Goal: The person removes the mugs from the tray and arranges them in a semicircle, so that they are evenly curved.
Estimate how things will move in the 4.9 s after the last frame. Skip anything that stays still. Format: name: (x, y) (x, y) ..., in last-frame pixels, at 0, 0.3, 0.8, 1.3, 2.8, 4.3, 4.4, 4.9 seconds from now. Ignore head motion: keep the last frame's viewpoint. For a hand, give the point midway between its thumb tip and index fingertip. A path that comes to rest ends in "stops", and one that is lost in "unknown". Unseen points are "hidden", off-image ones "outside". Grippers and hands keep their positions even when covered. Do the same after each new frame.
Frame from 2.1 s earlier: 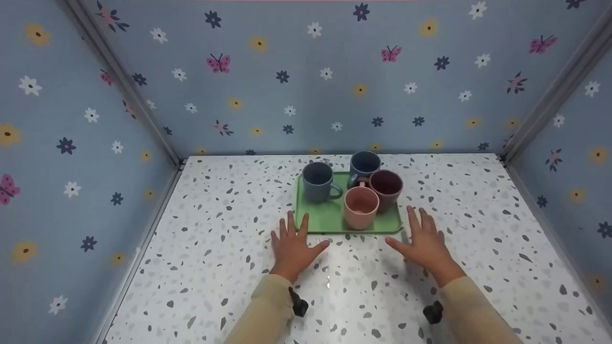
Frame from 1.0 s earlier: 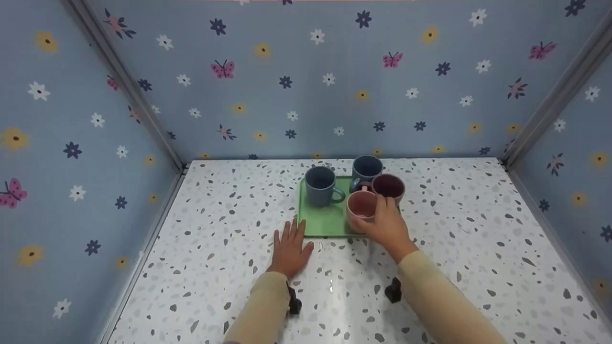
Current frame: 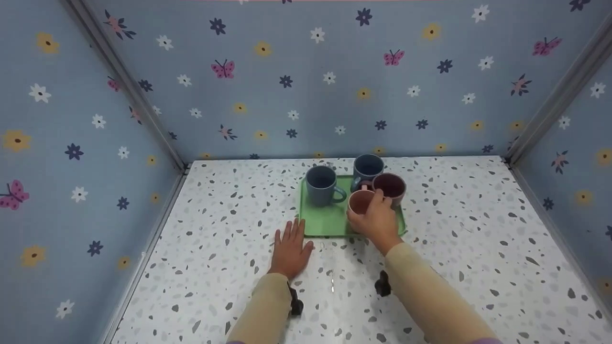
pink mug: (363, 210) (365, 209) (373, 214) (381, 228) (384, 242) (390, 240) stops
right hand: (357, 195) (359, 195) (366, 203) (372, 218) (373, 231) stops

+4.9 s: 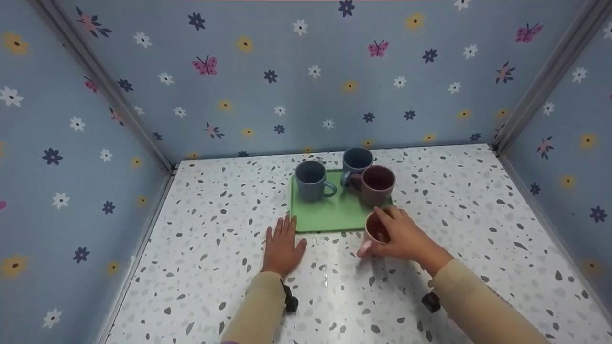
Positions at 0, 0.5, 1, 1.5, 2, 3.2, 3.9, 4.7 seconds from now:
pink mug: (381, 233) (379, 232) (372, 234) (362, 234) stops
dark mauve mug: (377, 185) (377, 185) (377, 185) (377, 185) (377, 185) (377, 184) (392, 191) (417, 228)
right hand: (365, 223) (364, 223) (357, 224) (347, 224) (344, 224) (368, 173) (386, 178) (410, 214)

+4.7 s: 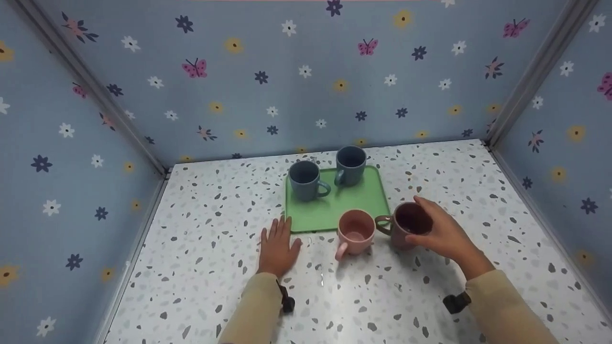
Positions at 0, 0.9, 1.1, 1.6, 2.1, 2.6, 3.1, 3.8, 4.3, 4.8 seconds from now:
dark mauve mug: (410, 225) (399, 252) (395, 255) (385, 258) (383, 258) (380, 260) (379, 261) (377, 262) (387, 253) (391, 248)
right hand: (403, 212) (392, 242) (387, 245) (376, 249) (375, 249) (371, 252) (369, 253) (368, 251) (377, 243) (380, 237)

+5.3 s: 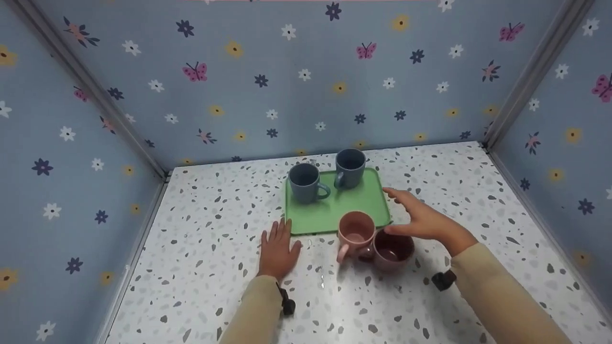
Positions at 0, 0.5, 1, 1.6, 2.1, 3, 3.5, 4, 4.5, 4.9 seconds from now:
blue mug: (350, 168) (350, 168) (350, 168) (350, 168) (349, 167) (351, 167) (354, 173) (357, 176) (360, 179) (367, 174)
right hand: (377, 203) (356, 180) (355, 170) (349, 167) (349, 172) (347, 174) (351, 178) (352, 165) (353, 171) (360, 168)

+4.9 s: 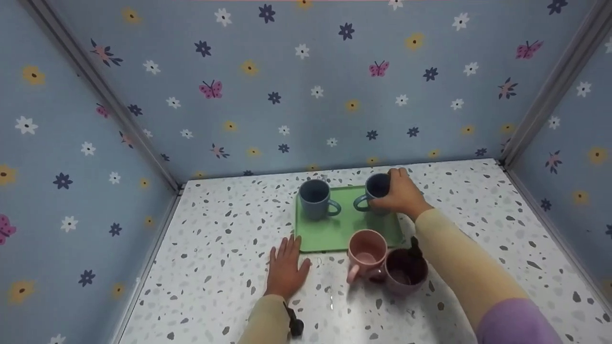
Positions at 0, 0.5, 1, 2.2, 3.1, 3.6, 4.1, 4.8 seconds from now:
blue mug: (380, 193) (402, 198) (424, 209) (461, 274) (438, 307) (427, 314) (422, 314) (419, 314)
right hand: (372, 185) (393, 186) (414, 195) (447, 259) (425, 295) (412, 302) stops

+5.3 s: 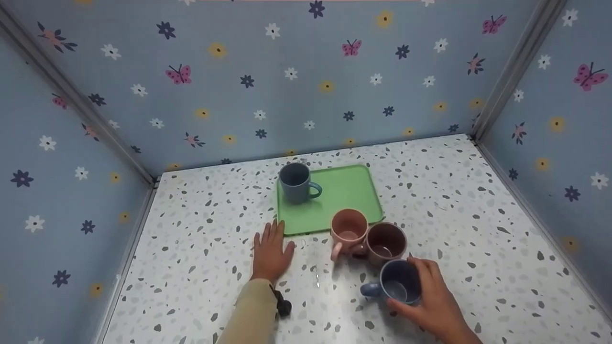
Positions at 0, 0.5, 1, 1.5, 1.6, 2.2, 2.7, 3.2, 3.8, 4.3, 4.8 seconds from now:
right hand: (389, 274) (390, 267) (379, 205) (366, 186) (364, 185) (353, 179) (354, 178) (324, 170) (294, 172) (284, 174) (291, 176)

